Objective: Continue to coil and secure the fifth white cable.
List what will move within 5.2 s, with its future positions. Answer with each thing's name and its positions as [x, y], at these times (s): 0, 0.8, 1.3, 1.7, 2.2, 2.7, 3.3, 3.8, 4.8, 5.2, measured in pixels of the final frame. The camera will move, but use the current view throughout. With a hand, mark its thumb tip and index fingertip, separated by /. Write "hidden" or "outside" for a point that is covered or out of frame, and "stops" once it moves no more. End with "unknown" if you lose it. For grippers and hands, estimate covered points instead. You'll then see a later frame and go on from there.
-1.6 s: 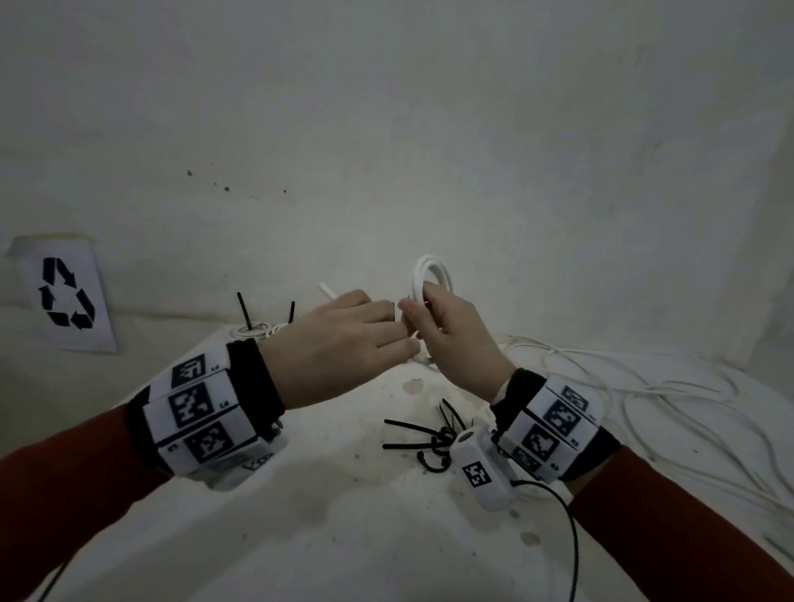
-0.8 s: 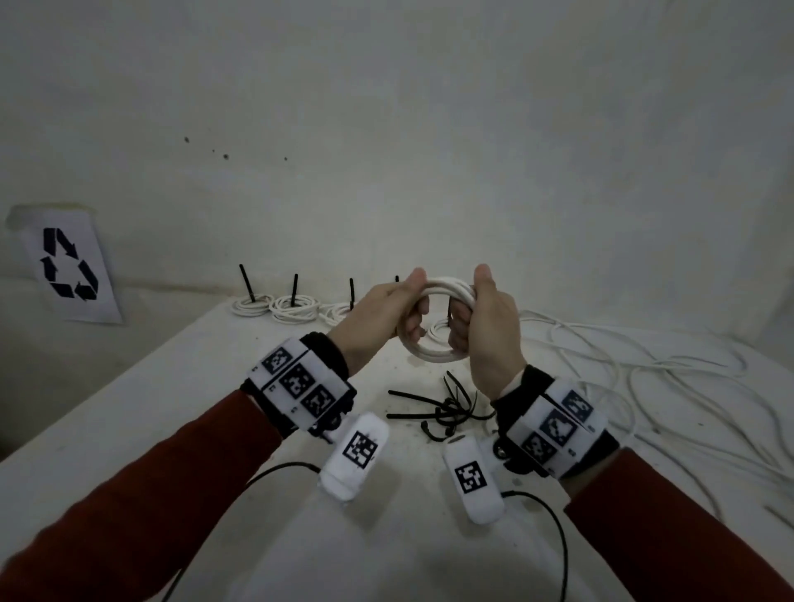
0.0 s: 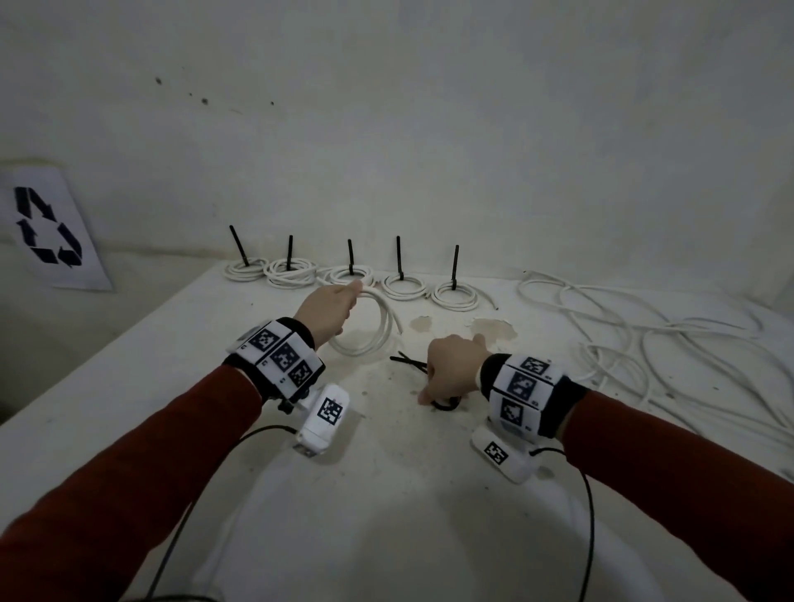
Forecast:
white cable: [365, 323] [393, 307] [436, 313] [454, 291] [452, 277] [444, 284] [411, 244] [410, 258] [408, 290] [416, 303]
black zip tie: [409, 361] [395, 291] [443, 258] [449, 254] [441, 245] [433, 250] [428, 238] [424, 245] [423, 248] [430, 248]
left hand: [359, 278]/[355, 307] [389, 253]/[381, 289] [440, 286]/[432, 312] [434, 268]/[447, 308] [428, 258]/[447, 297] [429, 264]/[440, 298] [424, 260]/[415, 261] [419, 261]/[404, 278] [408, 261]/[410, 287] [413, 262]/[418, 288]
right hand: [414, 398]/[445, 385] [411, 290]/[413, 294] [456, 243]/[442, 263] [454, 263]/[463, 261] [449, 271]/[456, 263] [449, 267]/[450, 263] [464, 260]/[459, 269] [428, 282]/[426, 295] [440, 295]/[434, 289] [416, 308]/[416, 302]

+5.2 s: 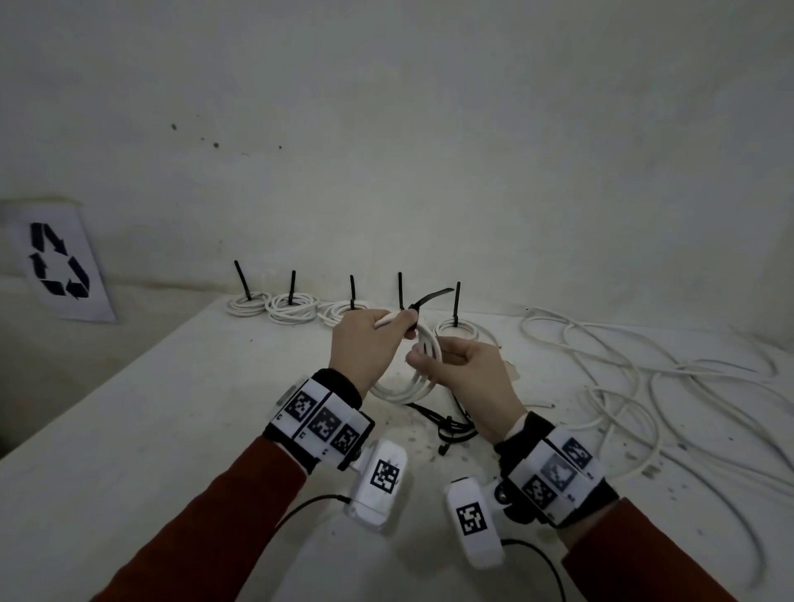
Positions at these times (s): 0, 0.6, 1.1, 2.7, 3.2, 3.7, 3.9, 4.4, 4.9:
white cable: [407, 362] [403, 366] [397, 364] [238, 341] [247, 339] stops
black zip tie: [424, 300] [436, 292] [420, 294] [248, 308] [250, 302] [251, 309] stops
white cable: hidden hidden hidden [567, 439] [567, 439] [567, 439] [572, 479] [569, 473] [612, 273]
left hand: [411, 306]/[415, 333] [418, 305]/[405, 334] [385, 316]/[383, 326] unknown
right hand: [413, 354]/[413, 347] [415, 360]/[405, 373] [417, 371]/[415, 373] [249, 337]/[263, 330] [293, 324]/[295, 323] [547, 378]/[549, 385] [597, 423]/[604, 419] [644, 470]/[619, 461] [667, 291]/[667, 296]

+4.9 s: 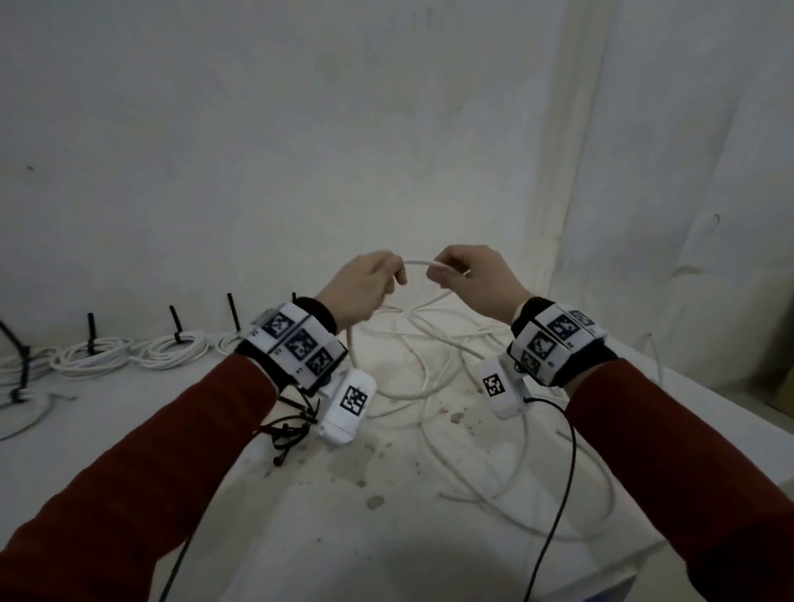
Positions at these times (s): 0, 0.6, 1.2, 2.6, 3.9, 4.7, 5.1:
white cable: [419, 263] [357, 177] [193, 99] [263, 240] [314, 171] [240, 288] [295, 244]
left hand: [396, 256]/[402, 281] [206, 183]/[222, 210] [99, 63]/[117, 96] [86, 236]/[90, 239] [131, 315]/[179, 242] [152, 283]/[178, 262] [127, 277]/[157, 225]
right hand: [429, 272]/[431, 275] [442, 195]/[456, 230] [159, 76]/[184, 116] [349, 153]/[331, 137] [318, 120]/[272, 103] [181, 262]/[223, 324] [273, 186]/[299, 240]

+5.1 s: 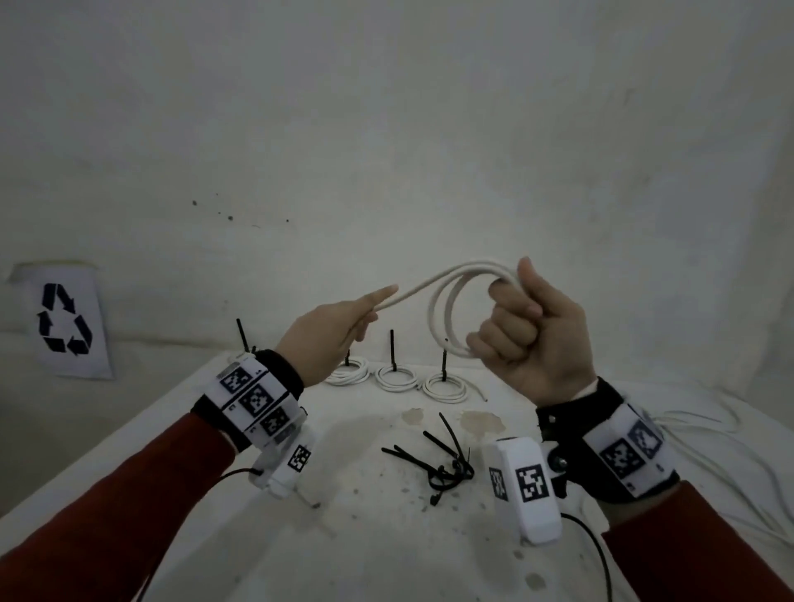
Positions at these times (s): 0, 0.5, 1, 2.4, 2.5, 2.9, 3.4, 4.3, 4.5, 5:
white cable: [465, 298] [499, 279] [439, 385] [414, 386] [414, 388] [415, 369] [401, 335] [410, 373] [408, 386] [414, 409]
left hand: [365, 314]/[397, 278] [371, 387]/[426, 346] [352, 354]/[373, 364] [410, 328]/[407, 367] [406, 336]/[413, 370] [406, 320]/[402, 348] [365, 293]/[376, 325] [382, 355]/[404, 361] [377, 371]/[407, 367] [379, 355]/[412, 370]
right hand: [513, 261]/[530, 308] [488, 268]/[478, 287] [437, 352]/[473, 410] [435, 333]/[427, 359] [429, 333]/[436, 353] [435, 324]/[434, 326] [458, 359]/[447, 362] [443, 365]/[444, 356] [437, 364]/[437, 360] [444, 383]/[430, 378]

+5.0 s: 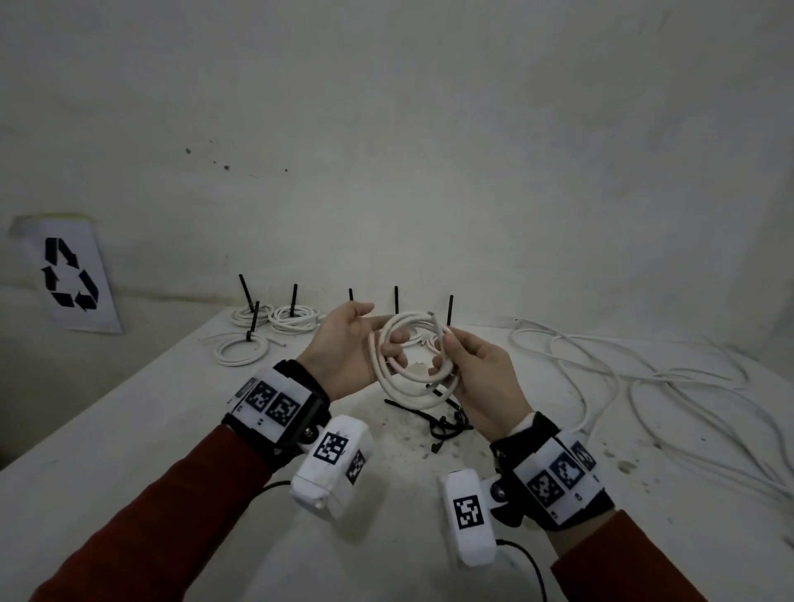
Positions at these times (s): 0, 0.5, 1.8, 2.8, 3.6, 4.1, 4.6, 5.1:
white cable: [416, 360] [450, 327] [416, 363] [412, 385] [372, 375] [374, 375] [375, 374] [384, 376]
black zip tie: hidden hidden hidden hidden [448, 382] [442, 418] [445, 389] [397, 367]
left hand: [380, 305]/[415, 321] [402, 331]/[423, 323] [407, 321]/[413, 348] [405, 341]/[406, 374] [377, 339]/[364, 364] [373, 348]/[367, 362] [376, 340]/[363, 367] [391, 329]/[380, 358]
right hand: [446, 334]/[433, 330] [482, 326]/[474, 325] [446, 344]/[432, 342] [432, 335]/[429, 361] [448, 409]/[450, 405] [431, 414]/[445, 412] [443, 372]/[447, 378] [415, 361]/[410, 361]

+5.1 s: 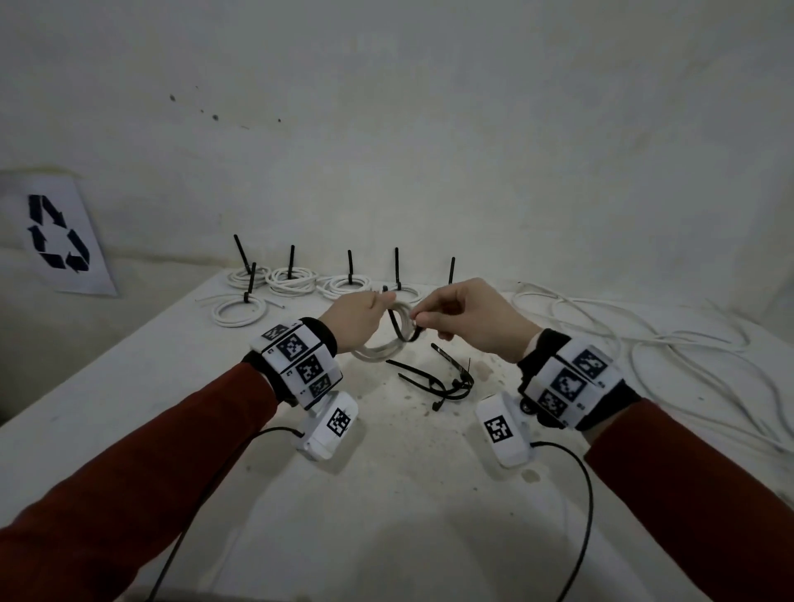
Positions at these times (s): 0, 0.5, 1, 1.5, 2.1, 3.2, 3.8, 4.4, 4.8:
white cable: [385, 335] [406, 351] [405, 366] [402, 368] [409, 374] [404, 366] [409, 365] [409, 368] [401, 371]
black zip tie: [398, 325] [412, 304] [427, 299] [410, 307] [414, 308] [408, 301] [409, 300] [415, 305] [412, 314]
left hand: [392, 287]/[381, 317] [426, 326]/[396, 345] [422, 329]/[412, 354] [405, 307]/[411, 349] [425, 305]/[416, 350] [402, 303]/[419, 341] [404, 301]/[422, 338] [413, 309]/[420, 342] [419, 318]/[413, 347]
right hand: [417, 319]/[412, 319] [422, 302]/[417, 297] [426, 303]/[432, 297] [425, 310]/[422, 302] [430, 309]/[427, 302] [431, 295]/[425, 289] [434, 295]/[429, 289] [438, 300]/[433, 292] [439, 303]/[422, 299]

